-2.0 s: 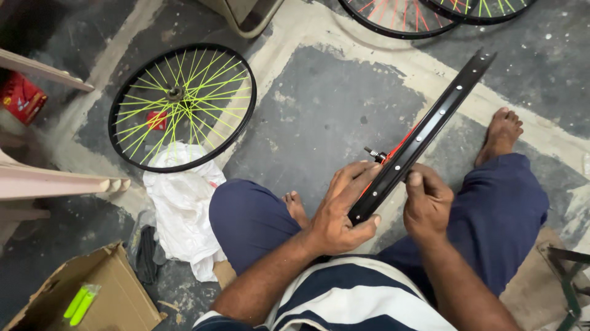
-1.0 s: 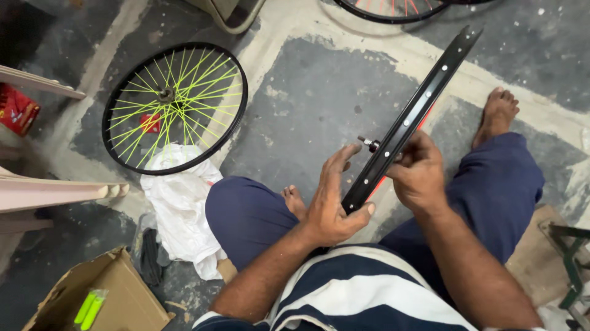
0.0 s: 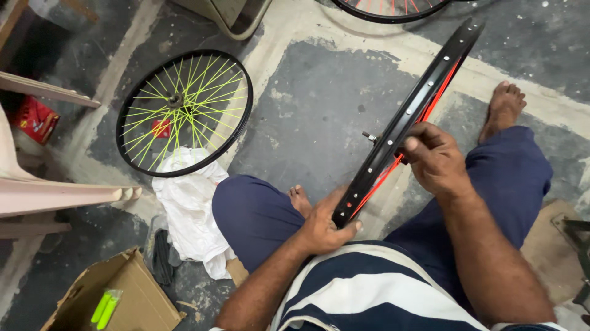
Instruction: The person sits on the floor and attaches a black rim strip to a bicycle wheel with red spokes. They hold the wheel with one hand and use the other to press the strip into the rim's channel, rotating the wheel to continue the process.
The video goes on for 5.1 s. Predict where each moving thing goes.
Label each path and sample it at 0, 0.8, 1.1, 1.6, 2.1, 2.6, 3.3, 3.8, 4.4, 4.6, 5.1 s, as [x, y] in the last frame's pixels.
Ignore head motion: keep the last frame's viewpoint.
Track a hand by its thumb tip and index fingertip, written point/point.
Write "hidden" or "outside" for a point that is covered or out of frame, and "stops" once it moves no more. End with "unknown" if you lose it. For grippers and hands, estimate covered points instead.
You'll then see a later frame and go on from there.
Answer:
black bicycle wheel with red spokes: [401, 133] [405, 133] [405, 143] [404, 135] [401, 139] [422, 129] [392, 133] [397, 129] [362, 111] [367, 121] [367, 125]
small silver spoke wrench: [403, 150] [426, 144] [413, 160] [447, 146] [450, 15] outside [421, 119] [450, 137] [499, 157] [440, 135] [377, 122]
left hand: [359, 225]/[358, 181] [380, 198]/[383, 139] [380, 206]/[391, 145] [384, 200]/[387, 140] [396, 206]/[393, 132] [398, 211]/[402, 151] [381, 165]/[374, 99] [383, 151]/[384, 91] [371, 70]/[326, 25] [358, 118]/[344, 70] [358, 183]/[345, 135]
right hand: [408, 139]/[402, 137] [433, 157]/[436, 145] [419, 172]/[422, 161] [451, 161]/[458, 146] [460, 27]/[469, 22] [492, 10]/[503, 3] [421, 131]/[425, 122] [447, 148]/[457, 137] [488, 173]/[504, 159] [437, 148]/[447, 135] [383, 121]/[376, 115]

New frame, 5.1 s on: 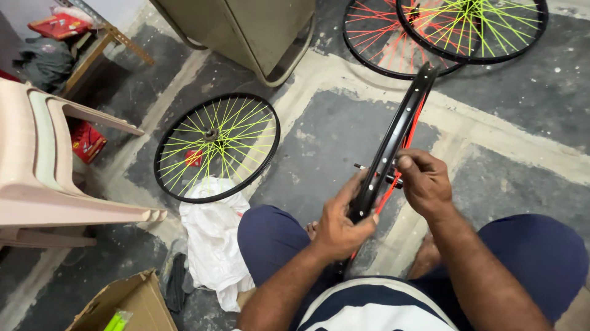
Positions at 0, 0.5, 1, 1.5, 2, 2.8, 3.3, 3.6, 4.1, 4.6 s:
small silver spoke wrench: [396, 163] [389, 171] [382, 179] [385, 177] hidden hidden hidden hidden [384, 180] [384, 179]
left hand: [377, 216]/[367, 170] [372, 217]/[360, 176] [367, 215]/[352, 176] [369, 216]/[346, 171] [368, 218]/[337, 166] [373, 218]/[344, 167] [372, 219]/[346, 168] [370, 214]/[358, 168] [369, 203]/[369, 167] [371, 203]/[359, 165]
right hand: [403, 162]/[396, 156] [373, 182]/[372, 170] [390, 179]/[383, 172] [380, 182]/[384, 159] [374, 187]/[382, 171] [373, 175]/[380, 161] [363, 180]/[365, 169] [376, 175]/[381, 164] [389, 179]/[371, 165] [369, 178]/[365, 165]

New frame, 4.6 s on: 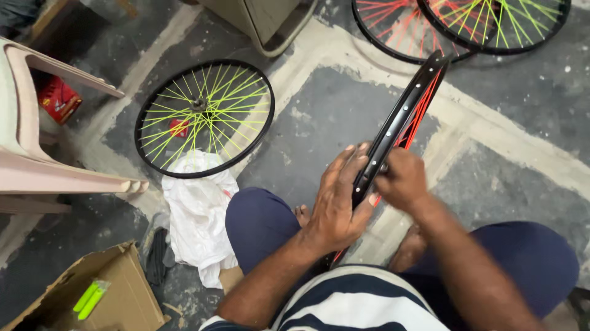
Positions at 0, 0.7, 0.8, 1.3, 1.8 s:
left hand: [372, 196]/[362, 156] [374, 204]/[369, 161] [373, 203]/[372, 163] [373, 205]/[378, 167] [373, 205]/[376, 170]
right hand: [368, 165]/[365, 152] [374, 172]/[382, 158] [388, 180]/[389, 164] [380, 177]/[382, 156] [387, 177]/[374, 164]

